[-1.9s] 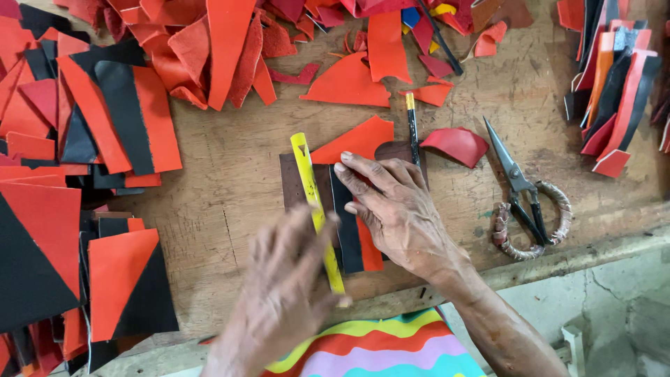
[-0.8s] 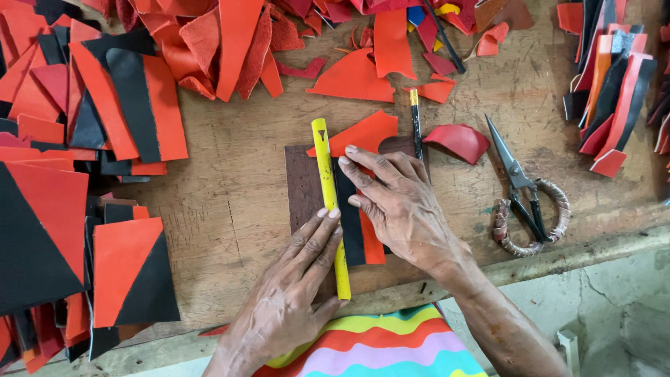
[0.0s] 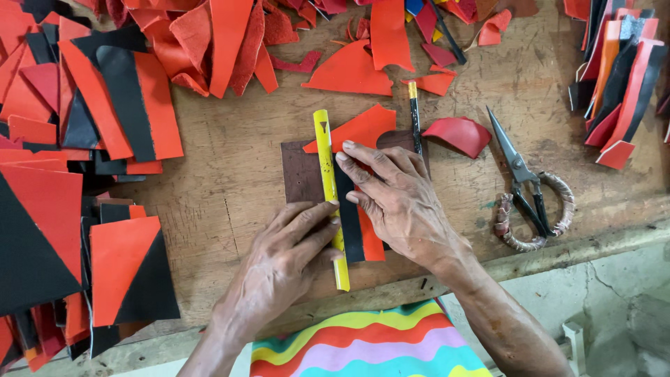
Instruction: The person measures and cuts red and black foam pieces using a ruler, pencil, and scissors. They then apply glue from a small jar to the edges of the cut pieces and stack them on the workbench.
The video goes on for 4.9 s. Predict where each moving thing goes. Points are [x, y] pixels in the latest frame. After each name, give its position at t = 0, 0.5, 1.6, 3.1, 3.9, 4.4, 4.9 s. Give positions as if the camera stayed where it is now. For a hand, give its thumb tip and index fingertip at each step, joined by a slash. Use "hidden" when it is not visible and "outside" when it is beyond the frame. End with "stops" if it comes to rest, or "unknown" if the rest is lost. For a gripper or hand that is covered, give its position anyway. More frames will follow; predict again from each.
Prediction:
yellow ruler: [332, 199] [332, 202] [334, 205] [341, 209] stops
black pencil with eraser: [417, 129] [417, 129] [417, 129] [419, 111] [390, 111] [389, 125] [392, 133]
small bright red foam piece: [359, 128] [361, 128] [358, 132] [348, 136] stops
left hand: [336, 260]/[336, 221] [340, 252]/[329, 174] [338, 256]/[324, 171] stops
right hand: [352, 198]/[339, 158] [354, 199]/[340, 158] [352, 200]/[339, 158] [365, 135]/[381, 121] [345, 135]/[359, 121] [347, 148]/[360, 134] [346, 160]/[357, 147]

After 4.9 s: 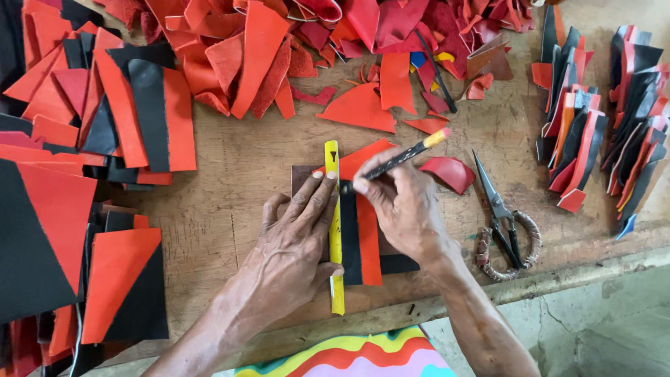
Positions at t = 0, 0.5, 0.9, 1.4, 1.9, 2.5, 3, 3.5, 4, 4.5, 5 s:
yellow ruler: [335, 227] [333, 223] [330, 221] [310, 227] [302, 224] [285, 229] stops
black pencil with eraser: [397, 160] [392, 178] [408, 216] [440, 198] [468, 224] stops
scissors with wrapped handles: [500, 214] [500, 214] [500, 214] [500, 214] [520, 217] [572, 222] [476, 236] [468, 238] [443, 217] [432, 210] [435, 219]
small bright red foam piece: [360, 159] [360, 159] [360, 159] [360, 159] [360, 159] [377, 158] [441, 102] [436, 107] [430, 105] [428, 109] [435, 124]
left hand: [338, 278]/[330, 191] [339, 274]/[329, 192] [338, 272]/[332, 189] [317, 276]/[315, 201] [311, 211]/[308, 181] [366, 171]/[372, 144] [427, 118]/[425, 111] [432, 120]/[421, 117] [426, 115]/[419, 112] [427, 117]/[421, 116] [439, 119]/[423, 132]
right hand: [356, 182]/[366, 171] [356, 206]/[363, 196] [378, 237]/[382, 226] [436, 225]/[448, 215] [503, 236]/[531, 224] [529, 267]/[531, 248] [427, 244]/[423, 232] [414, 226]/[413, 215] [395, 212]/[409, 217] [398, 210]/[404, 215] [396, 216]/[406, 226]

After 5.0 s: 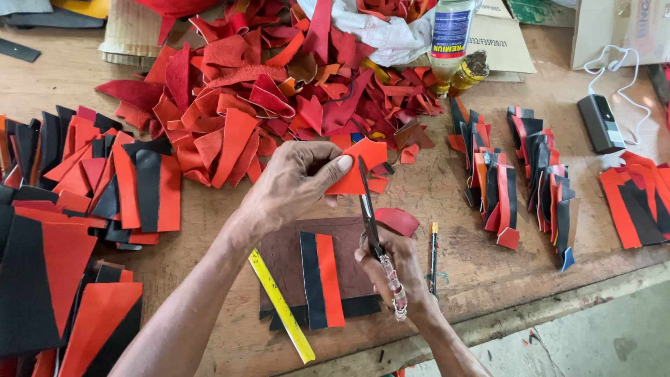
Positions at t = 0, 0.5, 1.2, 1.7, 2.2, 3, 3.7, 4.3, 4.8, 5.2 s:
scissors with wrapped handles: [372, 232] [374, 227] [381, 217] [372, 219] [366, 213] [365, 212] [419, 212] [424, 223] [445, 223] [404, 228]
small bright red foam piece: [352, 168] [355, 181] [348, 169] [351, 153] [344, 151] [339, 150] [308, 207] [312, 212] stops
red and black foam strip: [321, 280] [321, 280] [321, 280] [321, 280] [321, 280] [321, 280] [321, 280] [321, 280] [332, 163] [324, 138]
left hand: [353, 164]/[351, 177] [359, 168]/[349, 188] [351, 171]/[352, 164] [347, 151]/[342, 139] [343, 149]/[338, 138] [344, 150]/[338, 138] [311, 207]/[314, 197] [302, 239]/[316, 218] [317, 200]/[304, 176] [339, 179]/[328, 137]
right hand: [361, 252]/[370, 259] [360, 242]/[363, 248] [365, 241]/[371, 244] [354, 244]/[364, 239] [350, 233]/[362, 232] [349, 225]/[351, 238] [397, 228]/[402, 239] [405, 238]/[414, 248] [421, 239]/[428, 256] [384, 246]/[384, 245]

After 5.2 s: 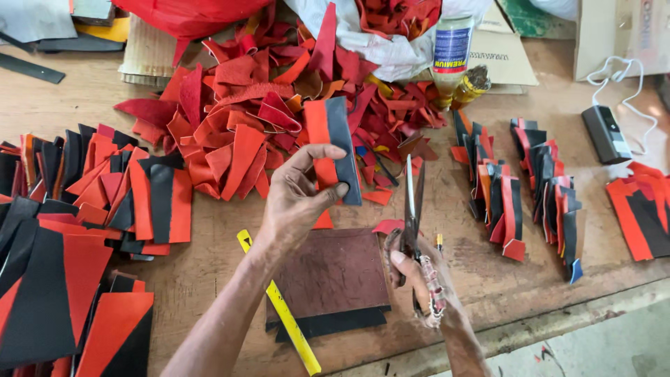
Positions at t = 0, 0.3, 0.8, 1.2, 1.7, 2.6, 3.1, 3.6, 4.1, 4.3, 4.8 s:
scissors with wrapped handles: [411, 236] [390, 242] [383, 245] [376, 241] [374, 239] [379, 238] [372, 235] [370, 225] [372, 224] [371, 226] [378, 228]
red and black foam strip: [333, 150] [331, 152] [330, 157] [320, 154] [316, 150] [318, 148] [308, 145] [317, 148] [317, 147] [320, 149] [332, 159]
left hand: [348, 188]/[337, 149] [346, 186]/[334, 143] [338, 188]/[307, 120] [337, 189]/[325, 142] [335, 187]/[321, 138] [333, 186]/[321, 139] [328, 185]/[309, 137] [329, 188]/[313, 143] [329, 189]/[314, 142] [331, 193]/[315, 142] [342, 203]/[328, 147]
right hand: [393, 253]/[392, 254] [374, 260]/[375, 258] [367, 265]/[369, 262] [362, 263]/[369, 258] [362, 261]/[373, 257] [371, 259]/[377, 260] [360, 257]/[369, 256] [356, 244]/[363, 242] [361, 246]/[365, 246] [358, 247]/[362, 249] [362, 232]/[363, 235]

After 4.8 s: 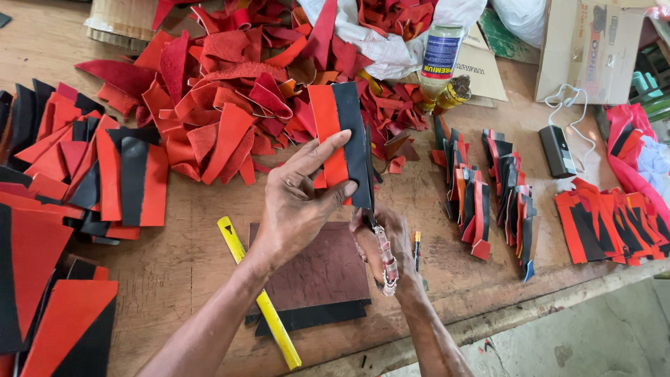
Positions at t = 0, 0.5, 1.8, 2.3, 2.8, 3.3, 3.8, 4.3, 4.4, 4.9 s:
scissors with wrapped handles: [373, 220] [373, 221] [377, 210] [381, 218] [365, 227] [362, 230] [360, 230] [394, 217] [413, 223] [422, 244]
red and black foam strip: [341, 146] [345, 148] [352, 183] [333, 168] [330, 115] [318, 126] [311, 126] [323, 137] [341, 124] [361, 229]
left hand: [353, 190]/[349, 132] [354, 194]/[350, 132] [360, 194]/[358, 150] [337, 176]/[340, 166] [342, 171]/[341, 141] [340, 174]/[335, 141] [336, 175]/[331, 141] [332, 167]/[316, 113] [331, 173]/[328, 136] [327, 237]/[345, 219]
right hand: [356, 222]/[357, 226] [354, 227]/[354, 230] [363, 229]/[363, 232] [361, 240]/[366, 241] [352, 256]/[354, 252] [350, 253]/[354, 251] [350, 247]/[352, 253] [371, 231]/[381, 240] [392, 236]/[406, 247] [418, 270]/[431, 260]

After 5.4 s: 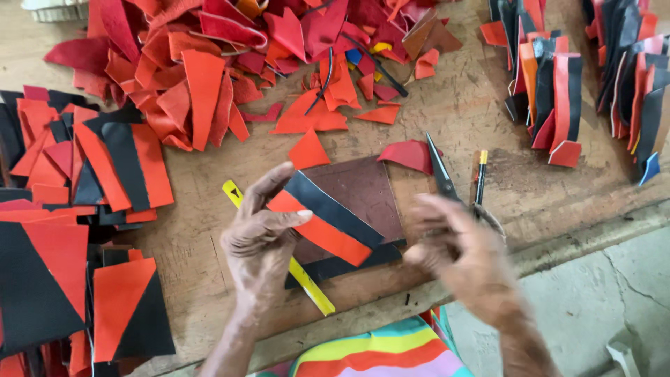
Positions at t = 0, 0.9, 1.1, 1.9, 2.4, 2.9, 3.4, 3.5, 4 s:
small bright red foam piece: [309, 151] [310, 154] [315, 154] [378, 156] [504, 225] [555, 203] [559, 185] stops
red and black foam strip: [326, 219] [309, 235] [311, 233] [326, 227] [496, 172] [569, 159] [568, 142] stops
curved dark red foam scrap: [406, 155] [406, 155] [406, 155] [406, 155] [406, 155] [406, 155] [406, 155] [382, 170] [351, 146]
left hand: [307, 233]/[309, 216] [317, 233]/[280, 201] [319, 231]/[282, 194] [320, 235]/[310, 225] [459, 167]/[457, 149] [547, 144]/[550, 125] [452, 218]/[454, 160] [433, 218]/[436, 168] [350, 165]/[347, 126]
right hand: [411, 257]/[423, 203] [310, 166]/[307, 137] [314, 155]/[313, 141] [348, 185]/[342, 177] [508, 224]/[511, 209] [542, 209]/[549, 195] [455, 235]/[461, 207] [442, 238]/[450, 203] [413, 231]/[448, 192]

